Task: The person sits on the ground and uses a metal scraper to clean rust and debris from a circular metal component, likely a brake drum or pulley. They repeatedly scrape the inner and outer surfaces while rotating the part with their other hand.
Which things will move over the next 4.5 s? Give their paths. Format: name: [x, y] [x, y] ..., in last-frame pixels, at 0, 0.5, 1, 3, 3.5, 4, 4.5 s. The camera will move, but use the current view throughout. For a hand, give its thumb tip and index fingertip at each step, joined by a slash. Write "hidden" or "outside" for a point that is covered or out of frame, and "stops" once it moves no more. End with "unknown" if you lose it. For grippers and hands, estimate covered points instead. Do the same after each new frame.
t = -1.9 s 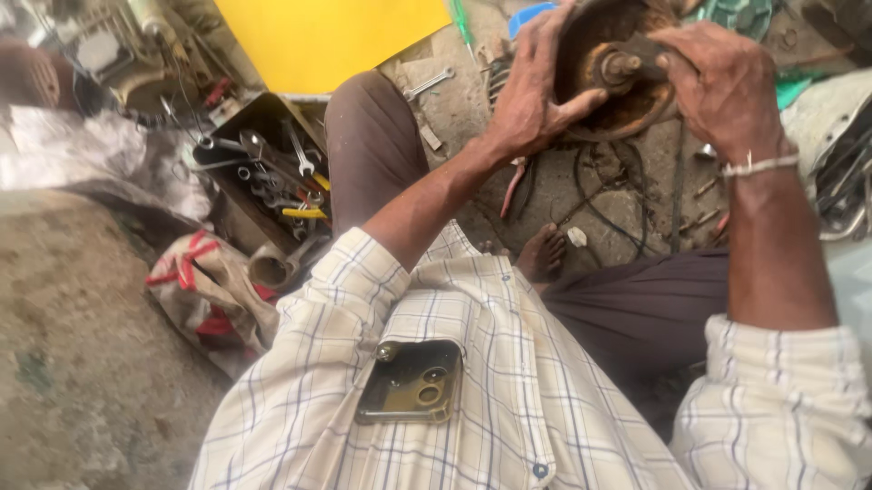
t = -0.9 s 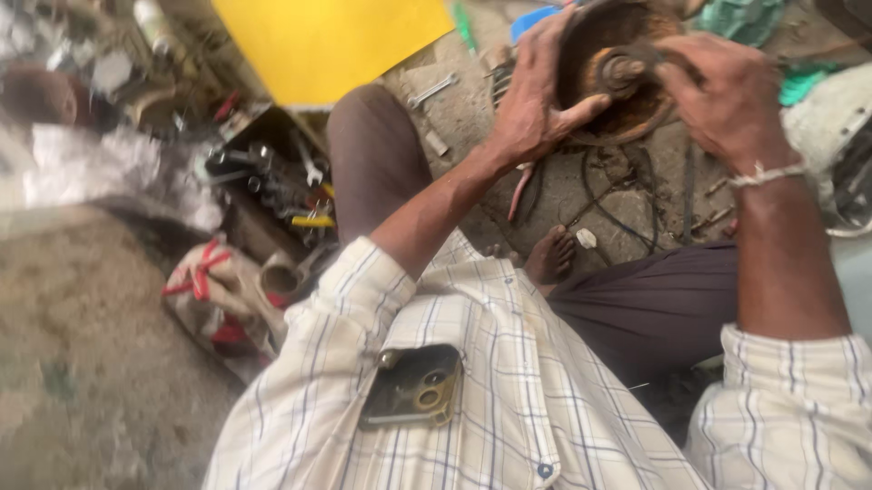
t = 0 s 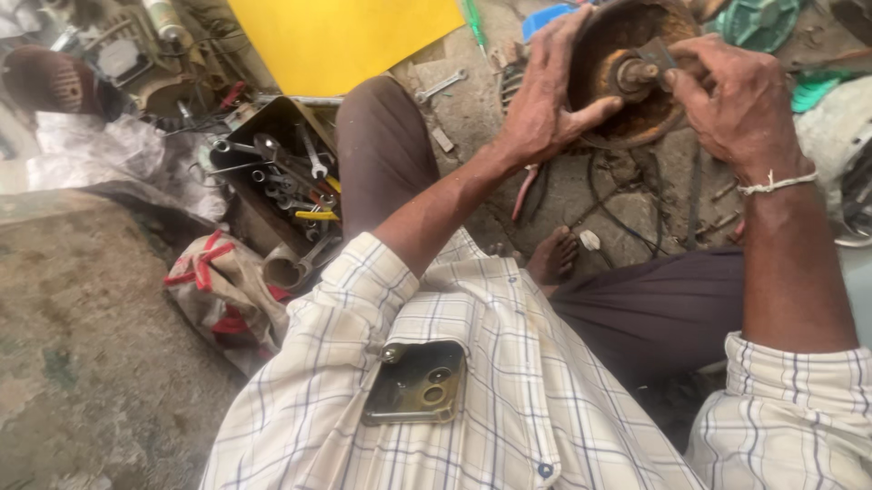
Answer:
rusty motor with round pump housing: [628, 75] [631, 68] [626, 72] [645, 81] [633, 85] [627, 80] [605, 70]
flat metal scraper: [658, 57] [668, 46] [640, 42] [611, 50] [592, 53] [643, 61] [662, 65]
left hand: [617, 105]/[579, 8] [622, 106]/[585, 7] [620, 106]/[586, 5] [599, 115]/[565, 16] [601, 116]/[568, 16] [608, 114]/[578, 17] [618, 101]/[578, 5]
right hand: [671, 60]/[673, 46] [685, 50]/[689, 37] [670, 37]/[669, 36] [633, 57]/[634, 44] [616, 61]/[618, 40] [668, 59]/[676, 36] [677, 79]/[676, 60]

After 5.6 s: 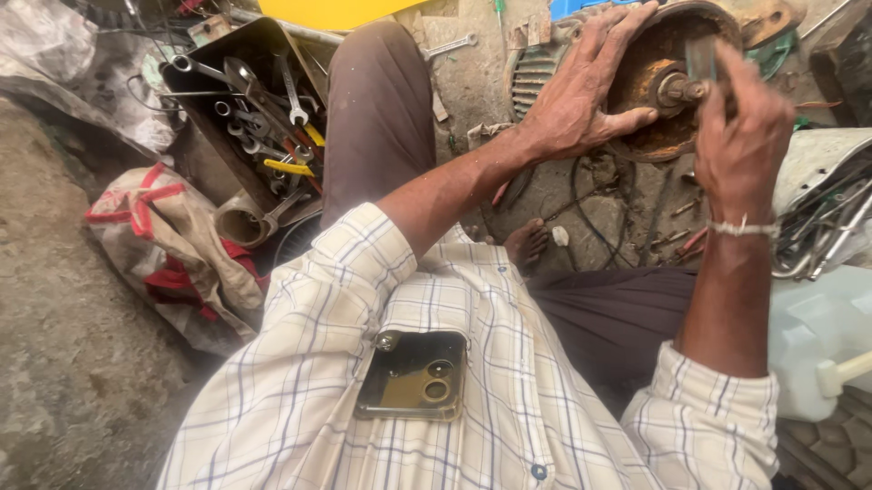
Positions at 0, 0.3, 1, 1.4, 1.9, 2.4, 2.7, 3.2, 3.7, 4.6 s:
rusty motor with round pump housing: [662, 87] [652, 94] [652, 102] [645, 89] [639, 96] stops
flat metal scraper: [700, 61] [667, 51] [654, 72] [713, 90] [610, 89] hidden hidden hidden hidden [617, 44]
left hand: [652, 126]/[645, 15] [649, 123]/[639, 16] [644, 132]/[644, 25] [626, 115]/[628, 9] [596, 132]/[596, 98] [621, 70]/[643, 57] [621, 72]/[658, 65] [612, 96]/[650, 71] [586, 64]/[620, 51] [593, 61]/[593, 46]
right hand: [718, 88]/[718, 59] [696, 75]/[697, 51] [688, 71]/[676, 60] [728, 118]/[730, 106] [590, 145]/[624, 119] [676, 145]/[711, 130] [674, 142]/[708, 125] [667, 147]/[696, 128] [665, 146]/[698, 130] [670, 138]/[700, 122]

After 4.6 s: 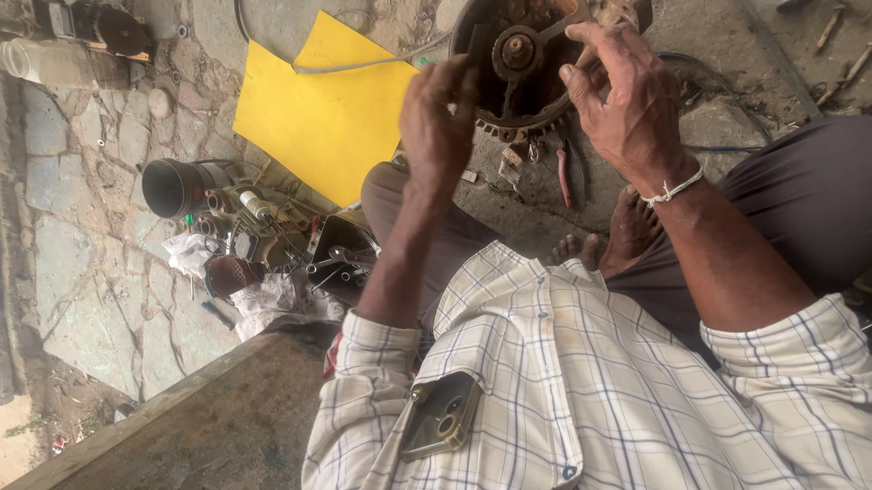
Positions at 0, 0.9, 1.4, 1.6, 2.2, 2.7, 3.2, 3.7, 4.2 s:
rusty motor with round pump housing: [523, 60] [523, 60] [523, 60] [523, 60] [527, 53] [528, 40] [530, 37] [535, 31] [548, 37]
flat metal scraper: [480, 45] [487, 81] [516, 109] [527, 105] [582, 30] [534, 49] [531, 47] [523, 21] [563, 43]
left hand: [470, 72]/[466, 62] [486, 111]/[478, 91] [509, 136]/[501, 101] [515, 138]/[509, 102] [530, 82]/[442, 44] [537, 70]/[461, 31] [544, 80]/[473, 29] [554, 74]/[488, 24] [552, 80]/[492, 22]
right hand: [570, 68]/[578, 38] [566, 70]/[574, 56] [518, 131]/[531, 116] [524, 126]/[542, 119] [600, 43]/[607, 34] [554, 64]/[548, 41] [547, 61]/[526, 18] [553, 54]/[533, 15] [561, 61]/[546, 19]

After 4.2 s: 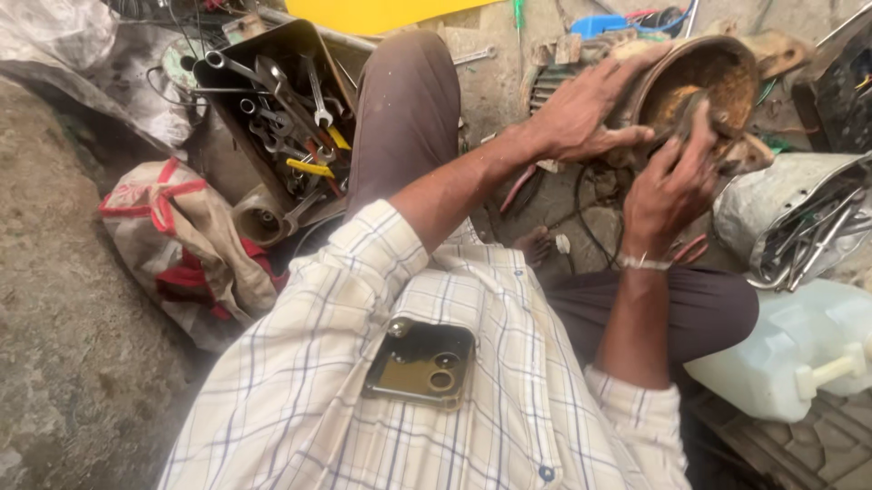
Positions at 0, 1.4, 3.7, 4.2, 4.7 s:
rusty motor with round pump housing: [679, 95] [682, 99] [628, 98] [611, 107] [597, 113]
flat metal scraper: [692, 114] [700, 176] hidden [528, 54] hidden
left hand: [652, 131]/[659, 36] [637, 121]/[654, 47] outside/[630, 13] [550, 87]/[515, 72] [528, 35]/outside
right hand: [674, 124]/[703, 84] [688, 188]/[700, 177] [699, 107]/[744, 92] unknown

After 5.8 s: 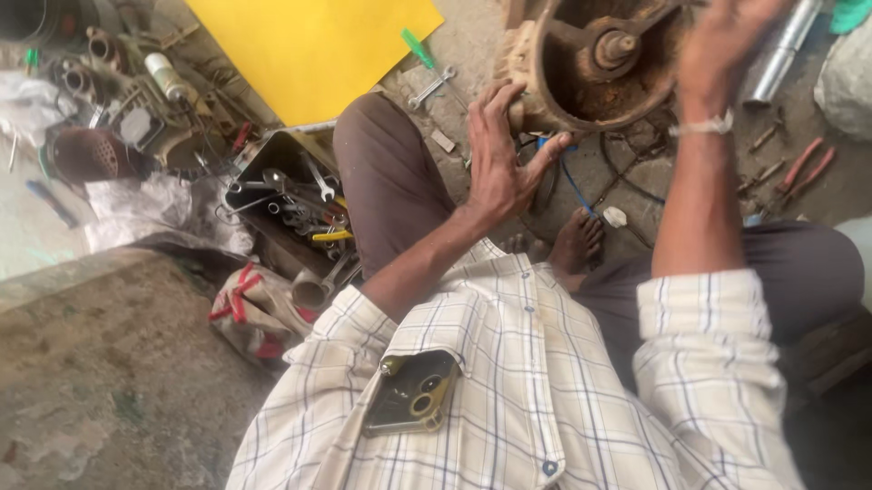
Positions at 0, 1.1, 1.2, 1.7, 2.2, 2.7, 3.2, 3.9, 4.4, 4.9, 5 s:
rusty motor with round pump housing: [605, 54] [582, 49] [572, 50] [564, 37] [569, 43] [561, 42] [563, 38] [565, 45] [564, 51] [558, 45] [556, 39]
flat metal scraper: hidden [655, 19] [653, 18] [643, 13] [645, 21] outside [643, 35] [644, 11] [643, 50] outside [634, 41]
left hand: [565, 137]/[509, 81] [558, 91]/[517, 28] [562, 92]/[518, 30] [552, 87]/[507, 23] [550, 90]/[508, 27] [556, 90]/[512, 28] [555, 83]/[511, 25] [557, 88]/[512, 27] [550, 88]/[506, 27] [553, 90]/[510, 32] [548, 84]/[505, 25]
right hand: outside [654, 30]/[663, 10] [645, 32]/[655, 21] [650, 37]/[653, 7] [645, 31]/[649, 5] [648, 29]/[654, 10] [660, 48]/[660, 26] [654, 51]/outside [647, 39]/outside [641, 22]/outside [650, 34]/outside

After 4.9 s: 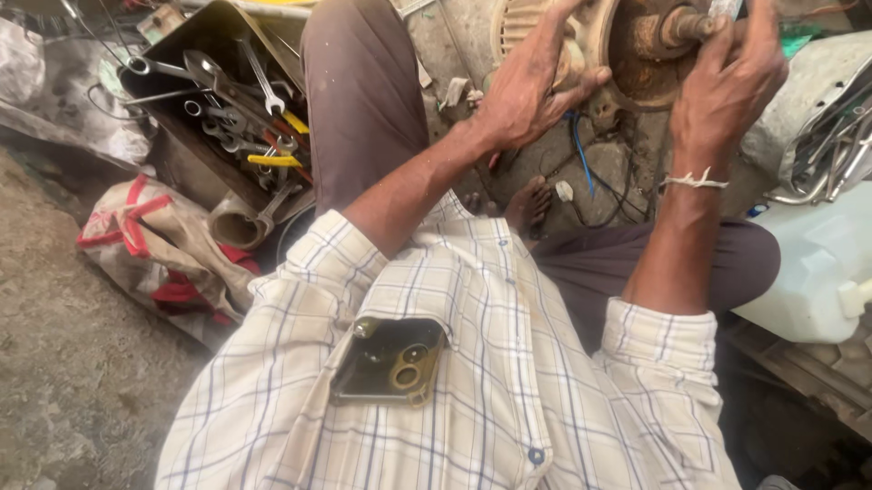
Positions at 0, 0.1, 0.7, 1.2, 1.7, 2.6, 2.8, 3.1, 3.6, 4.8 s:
rusty motor with round pump housing: [632, 38] [639, 31] [610, 41] [610, 57] [618, 50] [626, 43] [626, 41] [629, 38] [632, 34] [642, 36]
flat metal scraper: [725, 11] [696, 62] [683, 75] [672, 88] [672, 81] [681, 79] outside [675, 64] [684, 38] [723, 56]
left hand: [607, 85]/[586, 1] [609, 79]/outside [581, 95]/outside [576, 108]/[570, 15] [582, 100]/[574, 9] [585, 95]/[574, 3] [586, 94]/[572, 4] [580, 93]/[567, 1] [581, 87]/outside [604, 75]/outside
right hand: [723, 47]/outside [716, 61]/[754, 13] [621, 82]/[647, 41] [665, 93]/[698, 48] [675, 87]/[704, 52] [673, 101]/[704, 61] [709, 30]/outside [670, 81]/[696, 48] [677, 65]/[698, 35] [713, 69]/[749, 14]

